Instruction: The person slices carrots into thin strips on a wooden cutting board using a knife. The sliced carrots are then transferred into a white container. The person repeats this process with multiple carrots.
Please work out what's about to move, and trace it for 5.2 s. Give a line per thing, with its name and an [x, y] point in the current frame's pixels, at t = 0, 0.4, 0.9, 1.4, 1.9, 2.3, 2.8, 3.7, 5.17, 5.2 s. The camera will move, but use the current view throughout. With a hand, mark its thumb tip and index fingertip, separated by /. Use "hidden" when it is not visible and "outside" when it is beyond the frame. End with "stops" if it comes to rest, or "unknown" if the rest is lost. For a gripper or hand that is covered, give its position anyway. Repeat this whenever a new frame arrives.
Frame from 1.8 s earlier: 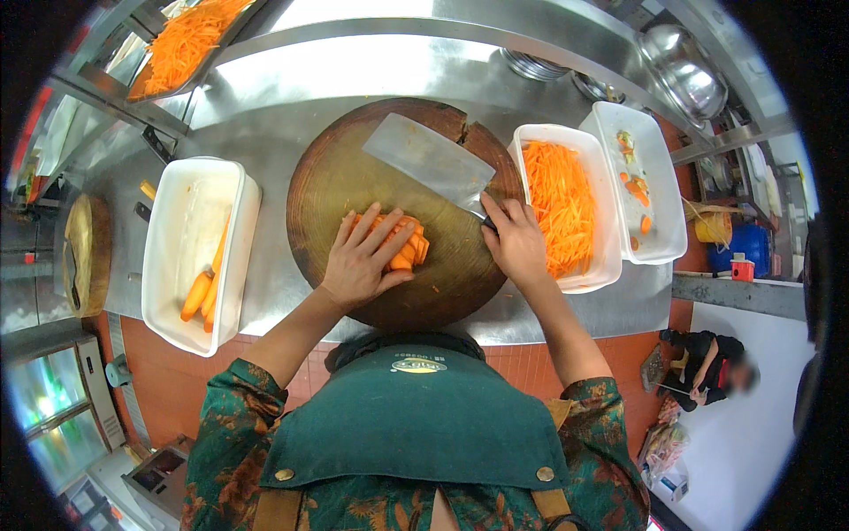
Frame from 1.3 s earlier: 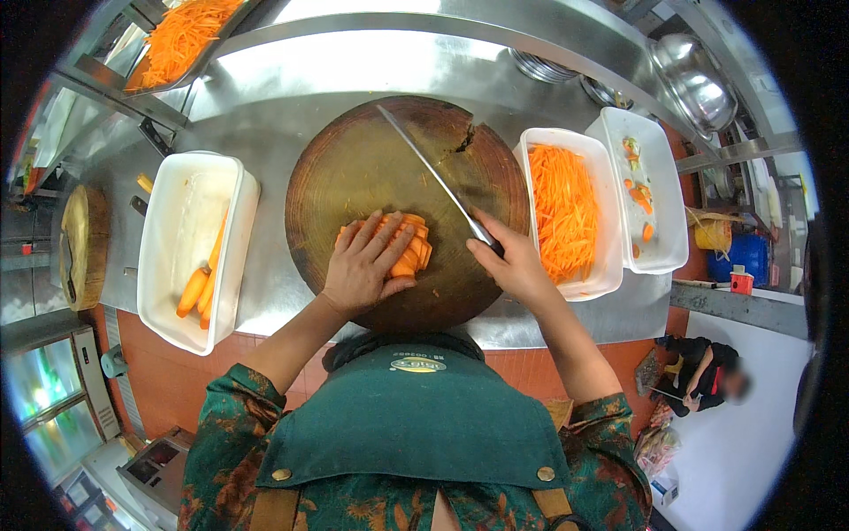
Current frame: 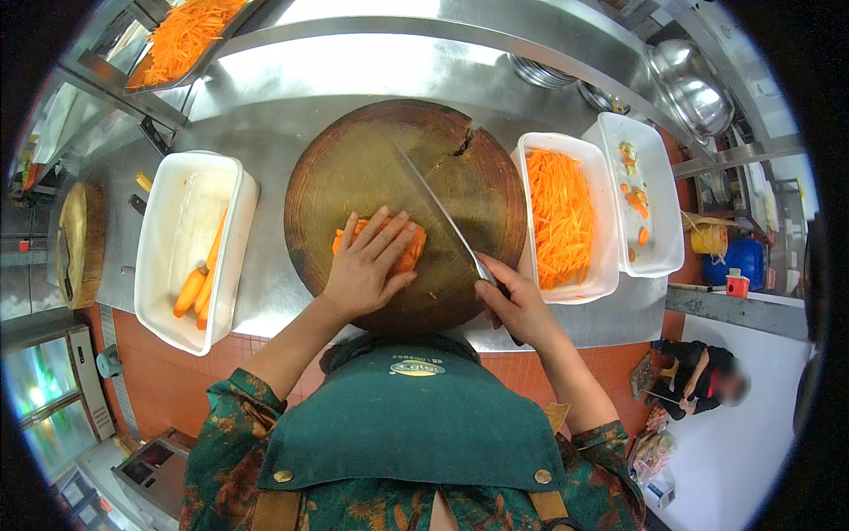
steel cleaver: [444, 215] [421, 237] [411, 234] [399, 243] [392, 235] [380, 230] [383, 234] [380, 233] [383, 245] [382, 245]
left hand: [412, 274]/[412, 227] [405, 280]/[407, 232] [409, 271]/[411, 239] [405, 273]/[407, 255] [403, 276]/[404, 257] [404, 273]/[407, 254] [403, 272]/[405, 254] [404, 271]/[408, 254] [397, 277]/[399, 261] [397, 276]/[399, 261]
right hand: [475, 289]/[474, 257] [471, 307]/[465, 274] [472, 298]/[462, 260] [476, 300]/[461, 265] [466, 292]/[450, 256] [450, 286]/[438, 254] [457, 284]/[444, 257] [442, 278]/[432, 252] [445, 298]/[435, 267] [446, 299]/[437, 267]

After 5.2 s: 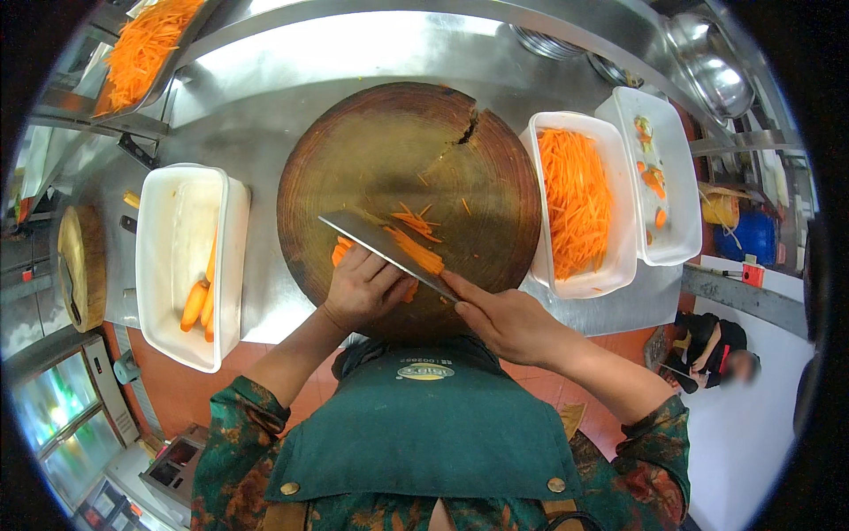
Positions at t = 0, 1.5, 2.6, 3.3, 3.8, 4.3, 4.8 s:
steel cleaver: [387, 251] [371, 240] [369, 241] [371, 237] [356, 238] stops
right hand: [458, 308]/[447, 271] [439, 296]/[431, 263] [434, 294]/[429, 258] [438, 291]/[426, 259] [420, 291]/[415, 257] [422, 293]/[416, 261] [428, 296]/[423, 262]

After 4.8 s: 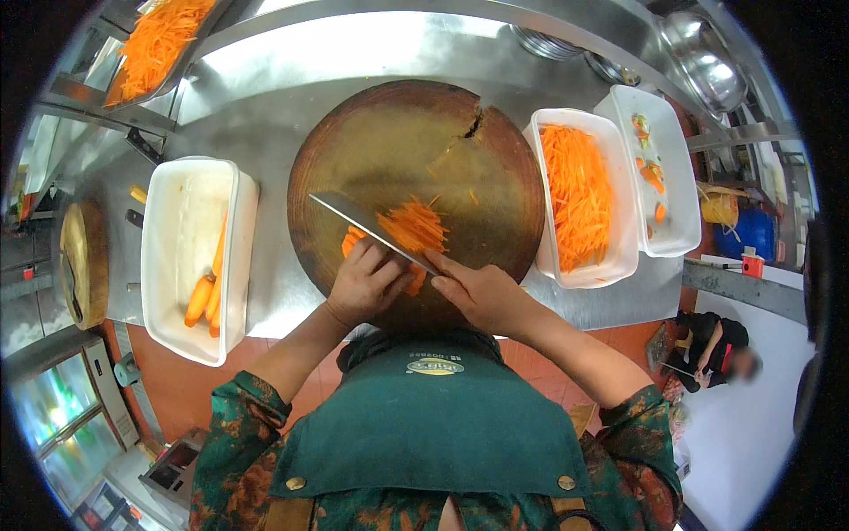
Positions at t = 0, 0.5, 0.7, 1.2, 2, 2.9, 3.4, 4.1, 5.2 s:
steel cleaver: [373, 230] [368, 230] [380, 237] [365, 228] [365, 233] [378, 253] [379, 253] [369, 242] [378, 251]
right hand: [438, 284]/[432, 252] [431, 284]/[424, 249] [445, 291]/[435, 261] [429, 281]/[421, 250] [425, 287]/[424, 256] [438, 312]/[433, 277] [444, 312]/[431, 274] [426, 299]/[424, 269] [436, 308]/[435, 273]

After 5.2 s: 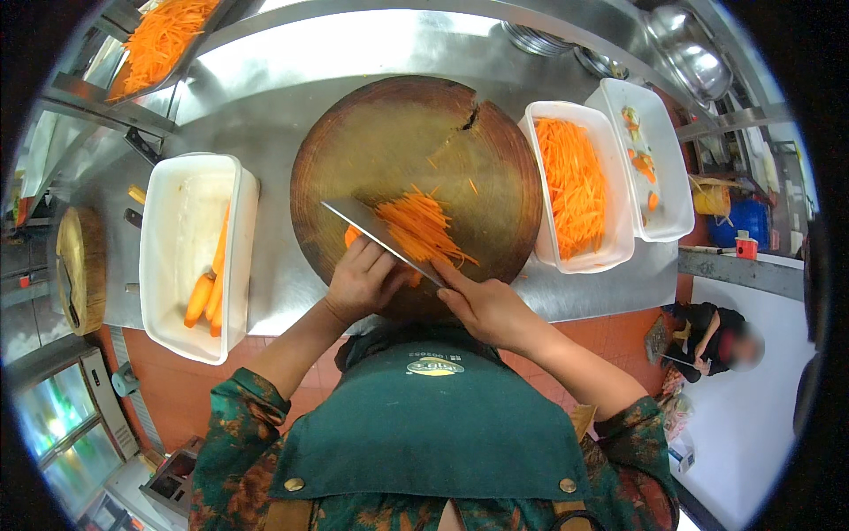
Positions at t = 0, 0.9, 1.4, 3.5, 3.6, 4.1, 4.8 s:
steel cleaver: [381, 240] [366, 224] [362, 223] [367, 230] [376, 231] [364, 226] [356, 229]
right hand: [441, 294]/[437, 261] [427, 277]/[424, 247] [419, 276]/[417, 247] [424, 287]/[423, 257] [432, 289]/[427, 260] [422, 284]/[419, 253] [419, 290]/[416, 258]

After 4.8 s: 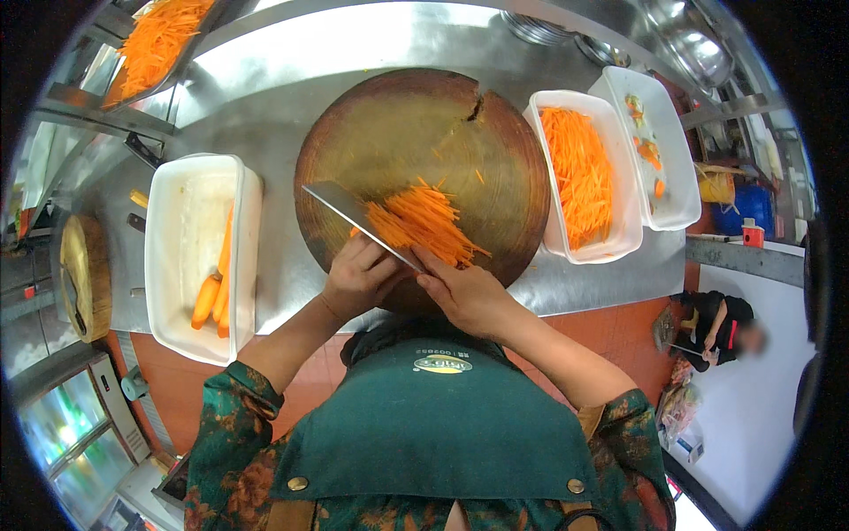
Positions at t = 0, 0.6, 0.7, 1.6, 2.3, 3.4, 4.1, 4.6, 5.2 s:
steel cleaver: [362, 224] [371, 224] [379, 230] [374, 247] [363, 235] [361, 232] stops
left hand: [403, 271]/[407, 254] [401, 270]/[404, 251] [401, 268]/[404, 249] [396, 271]/[397, 255] [395, 270]/[395, 253] [384, 270]/[389, 256] stops
right hand: [428, 284]/[423, 252] [428, 283]/[424, 250] [439, 288]/[430, 253] [437, 304]/[432, 269] [422, 287]/[420, 254] [419, 294]/[418, 258] [421, 290]/[417, 256] stops

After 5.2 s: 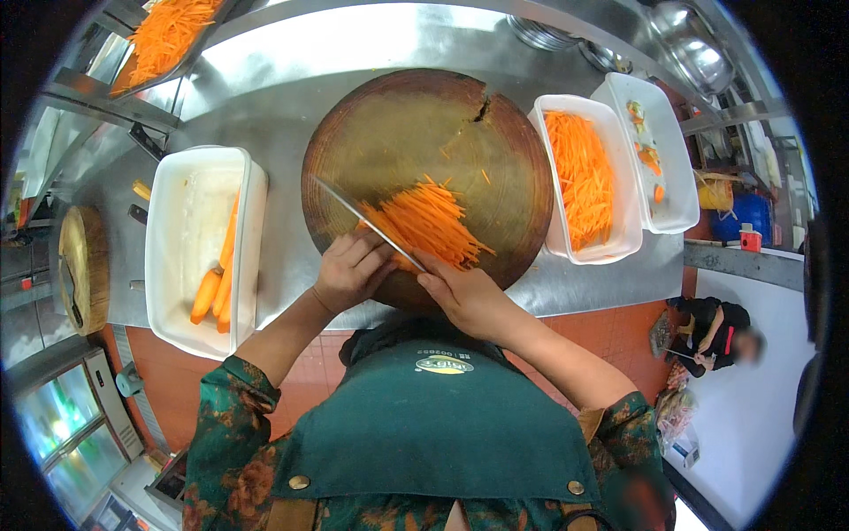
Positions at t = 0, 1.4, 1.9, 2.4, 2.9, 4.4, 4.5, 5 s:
steel cleaver: [369, 223] [374, 247] [372, 247] [371, 222] [367, 230] [358, 228] stops
left hand: [389, 263]/[392, 249] [376, 264]/[384, 253] [376, 263]/[383, 250] [367, 262]/[377, 248] [373, 258]/[384, 247] stops
right hand: [424, 283]/[419, 252] [432, 306]/[429, 274] [435, 304]/[432, 278] [422, 275]/[418, 255] [425, 287]/[416, 260] [411, 286]/[410, 261] stops

